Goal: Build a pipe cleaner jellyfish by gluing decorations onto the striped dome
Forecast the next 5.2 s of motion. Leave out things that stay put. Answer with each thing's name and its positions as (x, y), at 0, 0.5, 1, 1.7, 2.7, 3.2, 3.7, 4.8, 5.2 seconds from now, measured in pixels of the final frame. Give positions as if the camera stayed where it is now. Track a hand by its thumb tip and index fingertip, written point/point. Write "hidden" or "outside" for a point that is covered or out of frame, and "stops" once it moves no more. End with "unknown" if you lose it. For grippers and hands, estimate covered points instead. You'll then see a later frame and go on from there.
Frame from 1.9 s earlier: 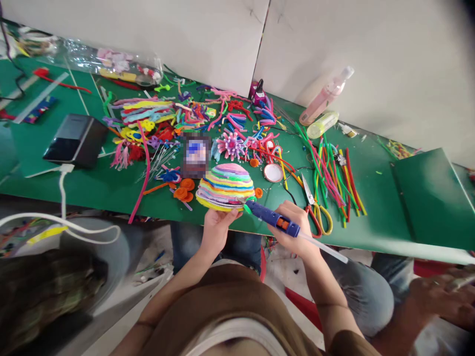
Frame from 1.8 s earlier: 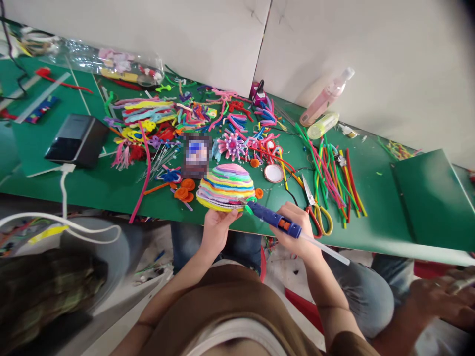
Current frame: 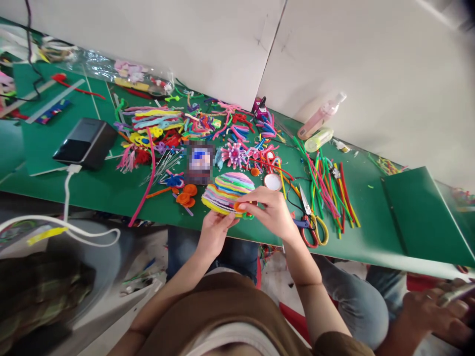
blue hot glue gun: (301, 223) (301, 223) (301, 223) (283, 215) (269, 226) (268, 229) (269, 231) (270, 218) (270, 218)
orange pipe cleaner coil: (239, 207) (234, 207) (224, 204) (210, 203) (205, 199) (205, 199) stops
orange pipe cleaner coil: (255, 171) (255, 171) (255, 171) (255, 171) (255, 171) (255, 171) (255, 171) (254, 177) (238, 210)
left hand: (236, 212)/(232, 204) (233, 214)/(230, 207) (222, 214)/(219, 204) (217, 205)/(212, 193) (219, 210)/(213, 202) (219, 211)/(214, 202) (221, 209)/(214, 198) (220, 210)/(213, 196) (224, 209)/(218, 198)
right hand: (239, 205)/(235, 205) (232, 199)/(239, 191) (225, 196)/(235, 185) (298, 226)/(285, 212) (255, 231)/(266, 234) (257, 235)/(271, 237) (269, 236)/(275, 239) (256, 175)/(253, 176) (239, 205)/(246, 208)

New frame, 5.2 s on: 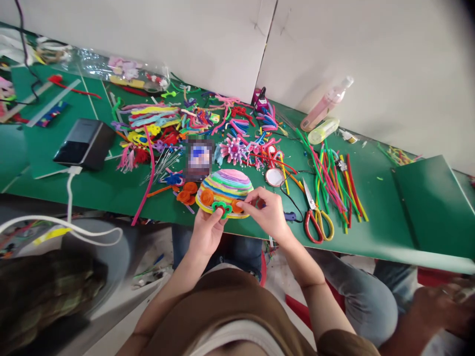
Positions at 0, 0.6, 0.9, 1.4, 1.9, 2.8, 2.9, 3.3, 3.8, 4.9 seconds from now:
striped pipe cleaner dome: (226, 193) (226, 192) (222, 194) (237, 183) (237, 188) stops
orange pipe cleaner coil: (207, 197) (204, 197) (207, 202) (218, 193) (221, 205) hidden hidden hidden hidden hidden
orange pipe cleaner coil: (237, 207) (241, 201) (243, 200) (247, 198) (246, 207) hidden hidden hidden hidden hidden
red pipe cleaner: hidden hidden hidden (303, 186) (298, 183) (280, 170) (273, 177) (264, 191) (272, 198) (249, 192)
left hand: (222, 207)/(217, 195) (220, 206)/(220, 195) (233, 215)/(229, 198) (237, 206)/(234, 193) (231, 214)/(240, 217) (207, 202)/(211, 198) (213, 210)/(220, 209) (221, 246)/(233, 254) (224, 233)/(225, 239) (196, 151)/(198, 145)
right hand: (238, 202)/(245, 205) (226, 235)/(229, 205) (228, 238)/(232, 206) (294, 228)/(310, 212) (289, 190)/(285, 187) (235, 194)/(230, 197) (231, 208)/(226, 208) (230, 234)/(229, 235) (226, 225)/(230, 225) (253, 195)/(247, 194)

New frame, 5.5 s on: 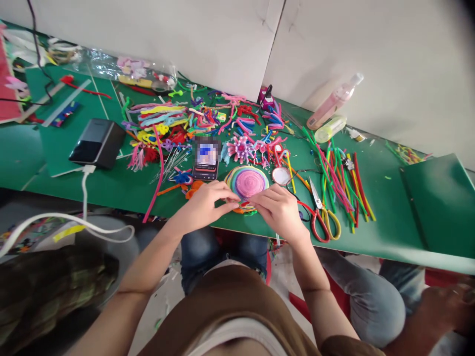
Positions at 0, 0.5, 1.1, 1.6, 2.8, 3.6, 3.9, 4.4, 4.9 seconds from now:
red pipe cleaner: (246, 201) (246, 206) (246, 212) (242, 198) (250, 201) (250, 188) (252, 196) (246, 201) (256, 196)
left hand: (240, 205)/(241, 203) (247, 210)/(243, 213) (244, 217)/(243, 216) (241, 195)/(238, 200) (252, 205)/(249, 207) (249, 186)/(242, 191) (238, 184)/(245, 197) (243, 201)/(242, 202) (254, 195)/(250, 196)
right hand: (253, 202)/(249, 202) (253, 205)/(250, 207) (254, 212)/(244, 211) (247, 208)/(237, 202) (257, 202)/(245, 199) (253, 194)/(244, 192) (256, 195)/(250, 194) (249, 204)/(242, 201) (262, 205)/(253, 197)

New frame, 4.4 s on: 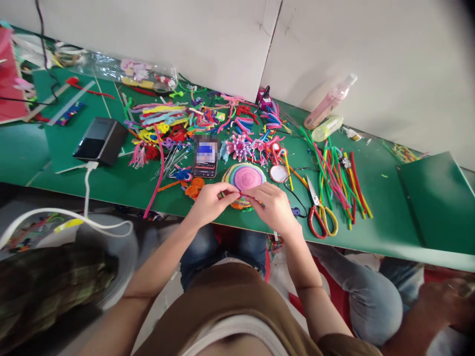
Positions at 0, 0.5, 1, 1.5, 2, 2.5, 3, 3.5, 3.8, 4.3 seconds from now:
red pipe cleaner: (243, 195) (254, 189) (242, 190) (251, 182) (265, 168) (277, 189) hidden hidden hidden hidden
red and yellow scissors: (317, 205) (317, 205) (317, 206) (320, 207) (286, 215) (279, 214) (289, 204) (315, 215) (311, 212) (311, 212)
small red pipe cleaner coil: hidden hidden hidden hidden hidden hidden (255, 175) (217, 183) (221, 195) (218, 195)
left hand: (240, 195)/(240, 197) (251, 188)/(248, 189) (222, 184)/(220, 182) (227, 188)/(222, 185) (234, 185)/(227, 184) (248, 194)/(238, 191) (254, 174)/(243, 170) (216, 182)/(215, 179) (221, 195)/(221, 195) (195, 191)/(196, 188)
right hand: (247, 197)/(240, 195) (259, 198)/(250, 190) (320, 224)/(326, 216) (312, 219)/(319, 210) (279, 238)/(285, 208) (274, 232)/(276, 206) (285, 211)/(289, 207) (314, 227)/(322, 221) (309, 191)/(310, 186) (259, 148)/(258, 151)

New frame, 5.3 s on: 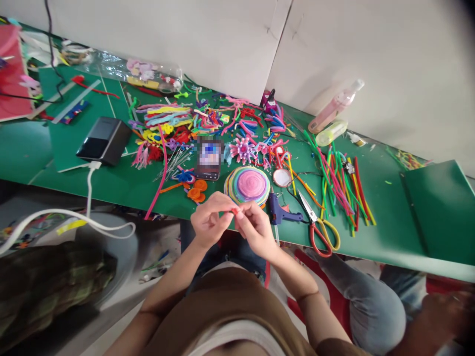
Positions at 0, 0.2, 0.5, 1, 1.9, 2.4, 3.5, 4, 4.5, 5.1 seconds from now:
red pipe cleaner: (236, 211) (237, 207) (236, 207) (236, 209) (250, 210) (263, 211) (239, 200) (246, 189) (246, 203) (250, 195)
left hand: (232, 211)/(235, 209) (233, 208)/(235, 208) (233, 206)/(238, 205) (235, 209)/(236, 205) (218, 179)/(220, 178) (212, 165)/(209, 156) (234, 196)/(236, 201) (244, 191)/(245, 191) (245, 204)/(245, 207) (250, 196)/(249, 193)
right hand: (237, 214)/(236, 217) (233, 218)/(232, 217) (240, 214)/(234, 214) (240, 214)/(235, 213) (254, 211)/(251, 211) (265, 214)/(263, 215) (245, 204)/(239, 204) (252, 191)/(250, 191) (249, 206)/(245, 206) (253, 202)/(247, 198)

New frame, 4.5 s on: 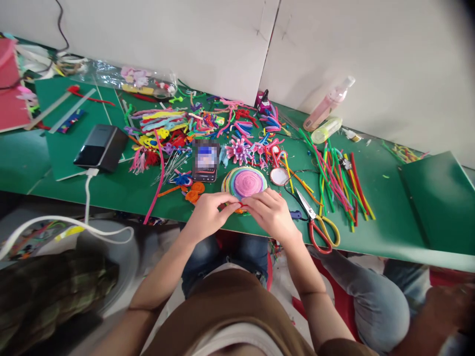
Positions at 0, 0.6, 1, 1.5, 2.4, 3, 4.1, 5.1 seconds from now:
red pipe cleaner: (242, 203) (246, 194) (245, 207) (245, 194) (249, 194) (248, 248) (264, 174) hidden
red and yellow scissors: (313, 217) (313, 217) (313, 217) (313, 217) (313, 217) (313, 217) hidden (310, 203)
left hand: (242, 203)/(242, 207) (246, 195)/(245, 193) (244, 210)/(243, 212) (245, 194)/(245, 192) (241, 192)/(245, 192) (249, 247)/(246, 256) (255, 184)/(253, 189) (251, 164)/(253, 163)
right hand: (245, 206)/(241, 205) (249, 201)/(243, 198) (250, 204)/(246, 205) (248, 197)/(246, 198) (256, 196)/(254, 195) (251, 242)/(251, 239) unknown

